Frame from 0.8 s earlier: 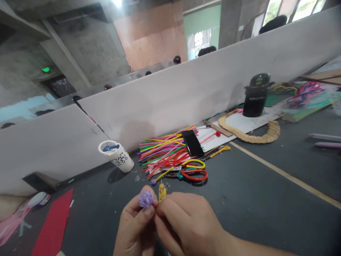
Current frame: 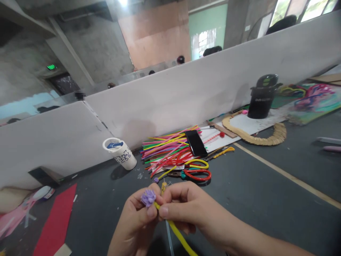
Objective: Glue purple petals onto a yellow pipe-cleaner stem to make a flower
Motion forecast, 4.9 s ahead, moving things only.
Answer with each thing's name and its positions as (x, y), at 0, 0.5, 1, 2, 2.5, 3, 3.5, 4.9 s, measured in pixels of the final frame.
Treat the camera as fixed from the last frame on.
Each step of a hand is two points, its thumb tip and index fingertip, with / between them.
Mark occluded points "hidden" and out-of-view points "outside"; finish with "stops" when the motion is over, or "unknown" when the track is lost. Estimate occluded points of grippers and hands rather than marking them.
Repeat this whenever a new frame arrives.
purple flower with yellow pipe-cleaner stem: (149, 198) (149, 203) (151, 204) (171, 226) (175, 230) (164, 196) (157, 201) (174, 231)
left hand: (160, 206)/(162, 204) (163, 208)/(160, 213) (165, 212)/(162, 209) unknown
right hand: (154, 210)/(166, 215) (156, 221)/(164, 222) (161, 217)/(163, 218) (163, 227)/(162, 225) (169, 231)/(172, 232) (164, 218)/(173, 217) (159, 216)/(167, 217) (168, 219)/(173, 220)

